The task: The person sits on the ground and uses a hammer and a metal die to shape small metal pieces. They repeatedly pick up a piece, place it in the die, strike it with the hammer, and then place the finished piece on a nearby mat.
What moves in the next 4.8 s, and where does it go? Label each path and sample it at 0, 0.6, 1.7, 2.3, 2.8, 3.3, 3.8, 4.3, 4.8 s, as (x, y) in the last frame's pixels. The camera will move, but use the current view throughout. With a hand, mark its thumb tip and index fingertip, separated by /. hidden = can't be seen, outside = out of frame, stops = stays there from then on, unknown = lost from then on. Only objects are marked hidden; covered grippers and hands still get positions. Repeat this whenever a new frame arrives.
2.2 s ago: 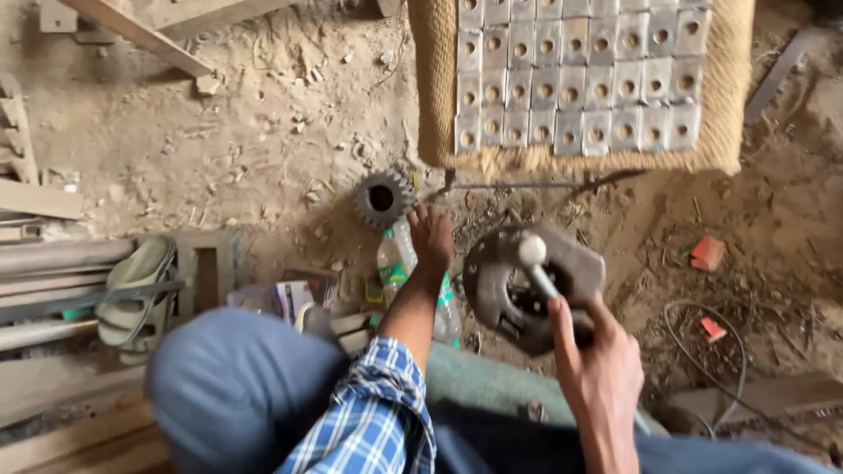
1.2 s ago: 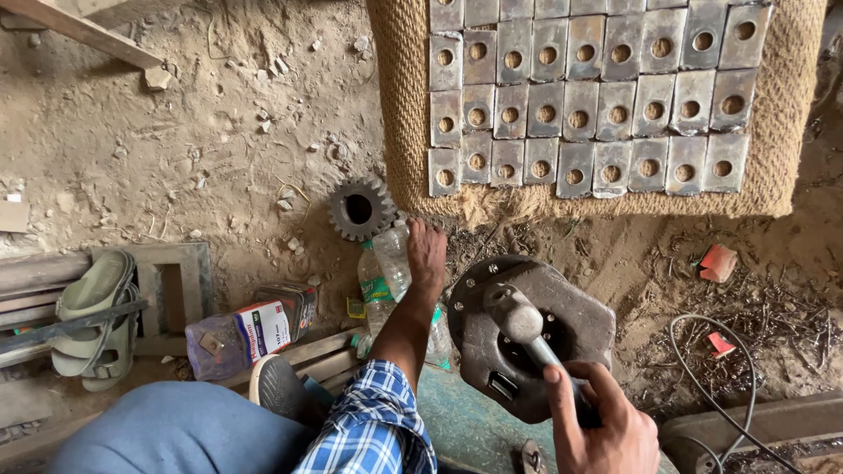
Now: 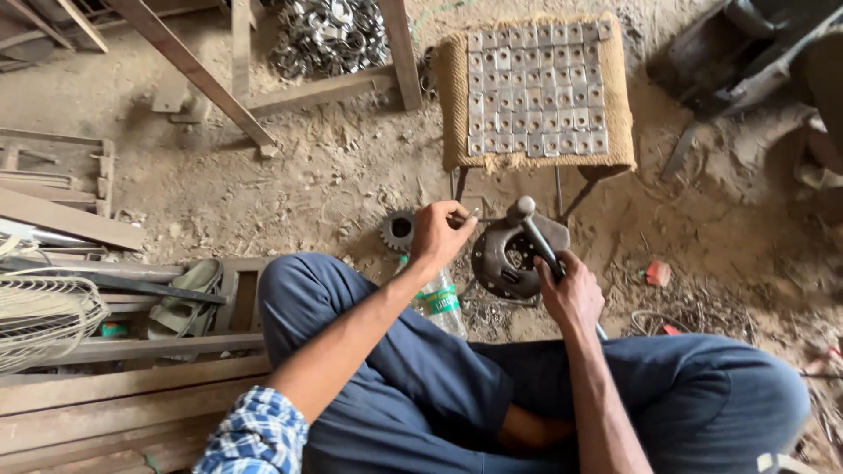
steel hammer with metal handle: (541, 245) (542, 241) (524, 240) (526, 240) (539, 237) (533, 239) (525, 235) stops
small metal plate with a hole: (473, 215) (493, 225) hidden hidden hidden hidden hidden hidden hidden
left hand: (476, 219)/(468, 217) (490, 232)/(492, 212) (470, 210)/(475, 197) (472, 228)/(476, 208) (490, 232)/(484, 224) (489, 234)/(483, 223) (486, 231)/(480, 216) (477, 235)/(467, 217) (477, 234)/(467, 217)
right hand: (536, 261)/(552, 258) (542, 261)/(553, 239) (538, 261)/(524, 229) (532, 259)/(527, 228) (539, 259)/(542, 224) (539, 264)/(542, 225) (534, 262)/(538, 223) stops

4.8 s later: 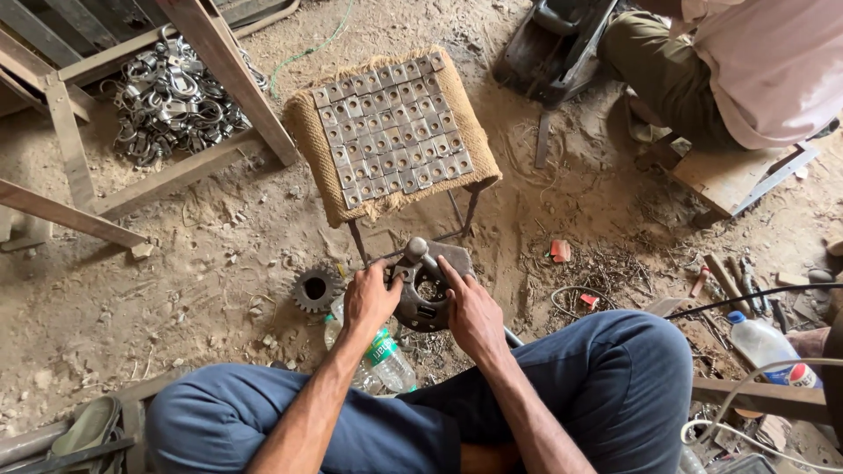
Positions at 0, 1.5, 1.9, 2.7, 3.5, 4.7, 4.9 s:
left hand: (401, 280)/(386, 265) (400, 271)/(394, 259) (402, 269)/(397, 253) (389, 260)/(387, 252) (370, 250)/(375, 243) (373, 265)/(378, 248) (367, 262)/(368, 244)
right hand: (451, 293)/(445, 255) (453, 288)/(446, 253) (453, 287)/(446, 251) (458, 285)/(440, 250) (448, 287)/(423, 254) (447, 286)/(423, 256) (449, 288)/(424, 262)

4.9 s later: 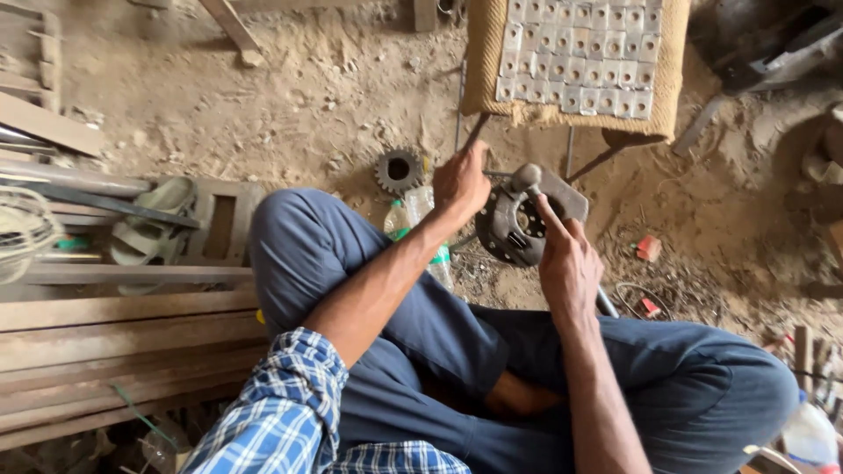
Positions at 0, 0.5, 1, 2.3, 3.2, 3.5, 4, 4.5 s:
steel hammer with metal handle: (541, 207) (564, 200) (562, 202) (559, 203) (553, 205) (540, 208) (557, 200) (550, 206)
left hand: (471, 172)/(480, 154) (506, 194)/(506, 170) (505, 192)/(500, 184) (486, 169)/(490, 165) (485, 165)/(487, 164) (484, 162)/(486, 160) (481, 168)/(489, 167) (483, 168)/(492, 164)
right hand: (556, 234)/(546, 197) (569, 230)/(571, 189) (567, 234)/(569, 192) (565, 232)/(568, 190) (566, 229)/(565, 191) (558, 234)/(545, 198) (565, 228)/(564, 190) (559, 234)/(556, 195)

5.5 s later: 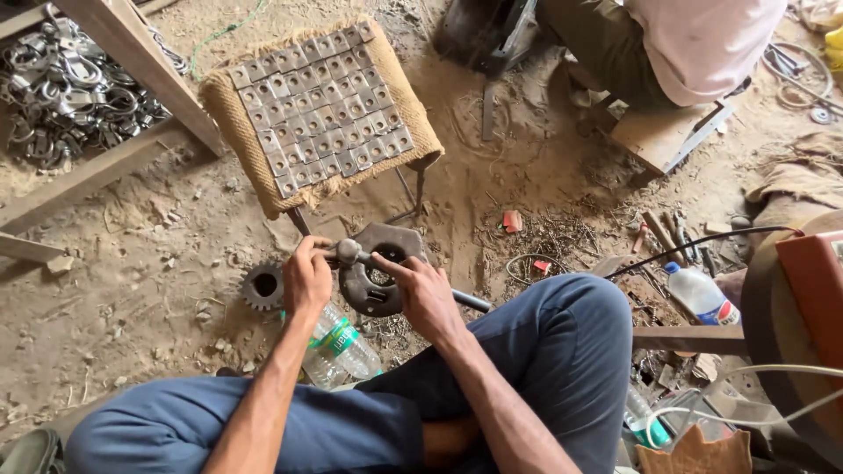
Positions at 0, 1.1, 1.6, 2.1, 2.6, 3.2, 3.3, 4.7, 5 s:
left hand: (314, 253)/(327, 245) (347, 275)/(338, 249) stops

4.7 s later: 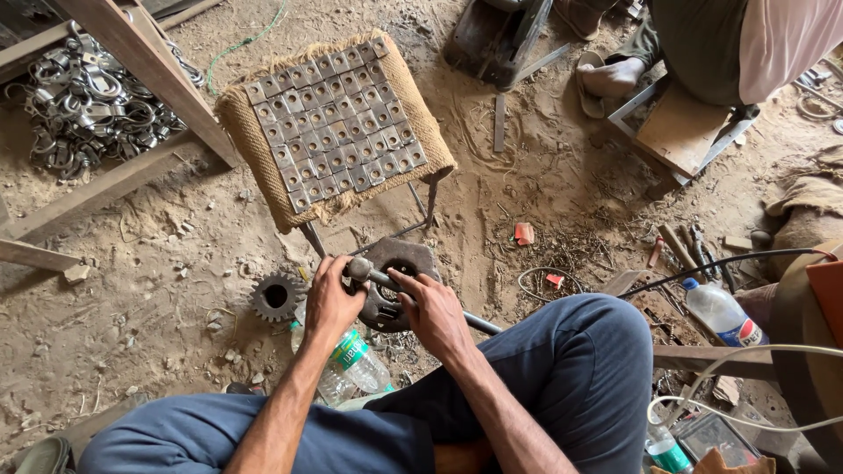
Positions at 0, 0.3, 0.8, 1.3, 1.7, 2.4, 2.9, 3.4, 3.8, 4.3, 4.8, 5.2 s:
steel hammer with metal handle: (383, 279) (383, 279) (385, 278) (386, 279) (386, 279) (384, 275) (396, 271) (410, 261) (399, 270) (418, 252) (403, 265) (396, 273)
left hand: (361, 292)/(350, 265) (362, 291)/(352, 265) (365, 290)/(354, 268) (366, 289)/(354, 267) (366, 288)/(354, 265) (369, 285)/(353, 265) (378, 274)/(358, 252) (352, 273)/(353, 259) (341, 269)/(342, 256) (350, 273)/(359, 266) (333, 260)/(344, 249) (340, 261)/(347, 251)
right hand: (402, 298)/(392, 268) (402, 297)/(393, 267) (404, 297)/(394, 267) (404, 298)/(395, 268) (404, 297)/(395, 268) (411, 294)/(393, 263) (415, 286)/(399, 252) (426, 277)/(409, 248) (418, 287)/(391, 258) (430, 273)/(417, 238) (418, 281)/(398, 250) (414, 288)/(388, 262)

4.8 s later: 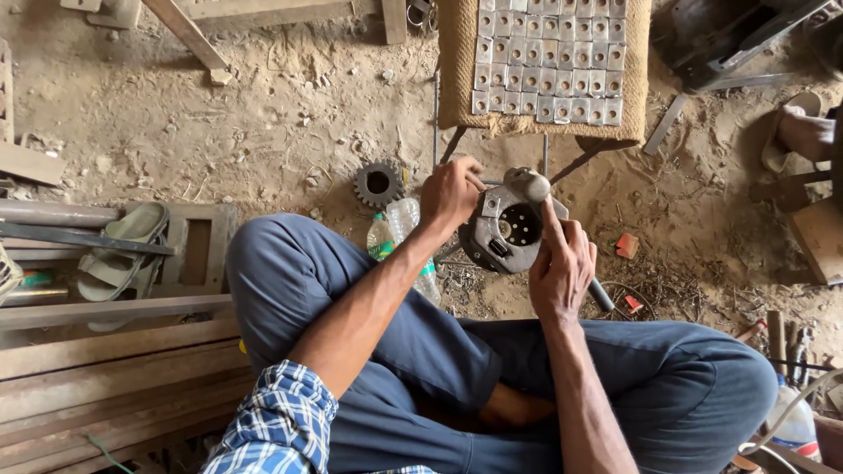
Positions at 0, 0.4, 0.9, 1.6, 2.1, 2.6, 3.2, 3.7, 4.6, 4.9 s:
steel hammer with metal handle: (547, 213) (528, 217) (528, 220) (528, 219) (521, 239) (521, 213) (587, 271) (593, 282) stops
small metal plate with a hole: (490, 205) hidden hidden hidden hidden hidden (445, 186) (453, 199) (471, 198) (478, 206)
left hand: (463, 176)/(477, 171) (464, 180)/(474, 174) (445, 174)/(454, 169) (432, 190)/(434, 184) (426, 203)/(419, 203) (428, 192)/(429, 181) (435, 191)/(442, 176) (454, 205)/(457, 192) (468, 205)/(470, 195) (467, 215)/(474, 204)
right hand: (550, 235)/(553, 196) (536, 240)/(527, 203) (534, 243)/(529, 206) (526, 232)/(531, 205) (519, 246)/(529, 221) (515, 239)/(528, 206) (585, 243)/(591, 269) (593, 234)/(569, 256) (587, 232)/(561, 260) (610, 240)/(577, 257)

